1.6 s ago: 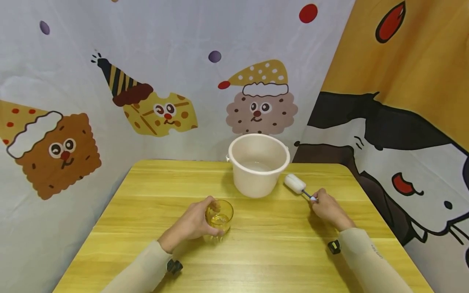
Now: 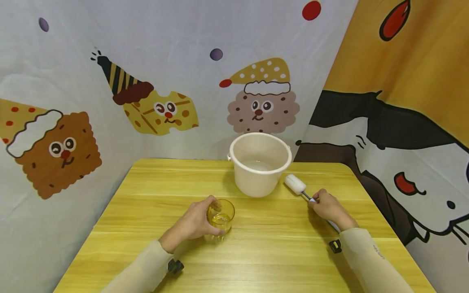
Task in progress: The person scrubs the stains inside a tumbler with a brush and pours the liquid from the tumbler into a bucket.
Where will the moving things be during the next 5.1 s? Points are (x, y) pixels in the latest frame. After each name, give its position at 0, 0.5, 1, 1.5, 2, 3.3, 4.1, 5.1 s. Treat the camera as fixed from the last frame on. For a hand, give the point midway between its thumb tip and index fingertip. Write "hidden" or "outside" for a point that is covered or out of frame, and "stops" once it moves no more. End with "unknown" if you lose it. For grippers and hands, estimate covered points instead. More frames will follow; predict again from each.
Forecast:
yellow transparent tumbler: (221, 216) (221, 216) (221, 217) (221, 217) (221, 217) (220, 217) (222, 214) (220, 187)
cup brush with white sponge head: (311, 199) (308, 201) (302, 195) stops
left hand: (223, 223) (223, 223) (223, 223) (223, 223) (223, 223) (223, 223) (224, 220) (223, 189)
right hand: (315, 201) (314, 199) (311, 182) (302, 163) (292, 154) (283, 149) stops

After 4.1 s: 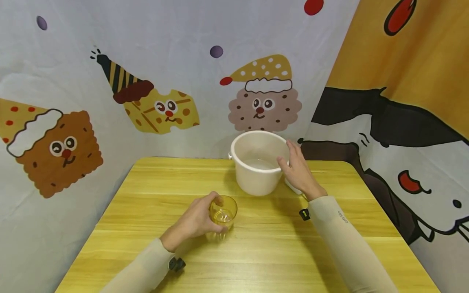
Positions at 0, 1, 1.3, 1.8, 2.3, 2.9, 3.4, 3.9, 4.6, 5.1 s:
yellow transparent tumbler: (223, 213) (221, 186) (220, 178) (220, 166) (223, 155) (227, 145) (230, 141) (232, 138) (235, 136) (237, 137)
left hand: (225, 219) (224, 188) (223, 181) (222, 168) (225, 157) (230, 147) (232, 142) (234, 139) (236, 136) (238, 136)

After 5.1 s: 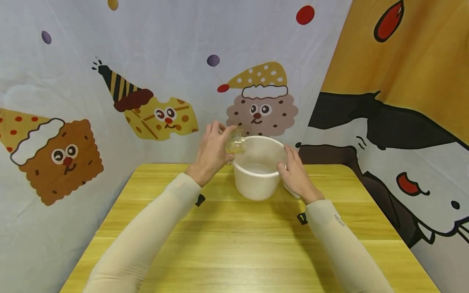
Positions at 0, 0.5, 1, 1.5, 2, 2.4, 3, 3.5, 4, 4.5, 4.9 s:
yellow transparent tumbler: (234, 142) (237, 143) (243, 144) (245, 144) (245, 144) (244, 145) (239, 145) (232, 147) (223, 152) (219, 162) (218, 170)
left hand: (236, 141) (239, 141) (243, 138) (245, 137) (245, 137) (244, 137) (239, 141) (236, 145) (228, 151) (222, 162) (219, 173)

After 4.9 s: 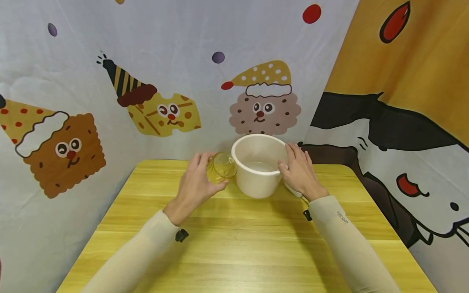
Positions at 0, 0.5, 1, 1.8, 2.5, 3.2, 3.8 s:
yellow transparent tumbler: (221, 168) (219, 178) (217, 189) (217, 198) (220, 205) stops
left hand: (222, 170) (219, 179) (219, 190) (220, 199) (222, 205) stops

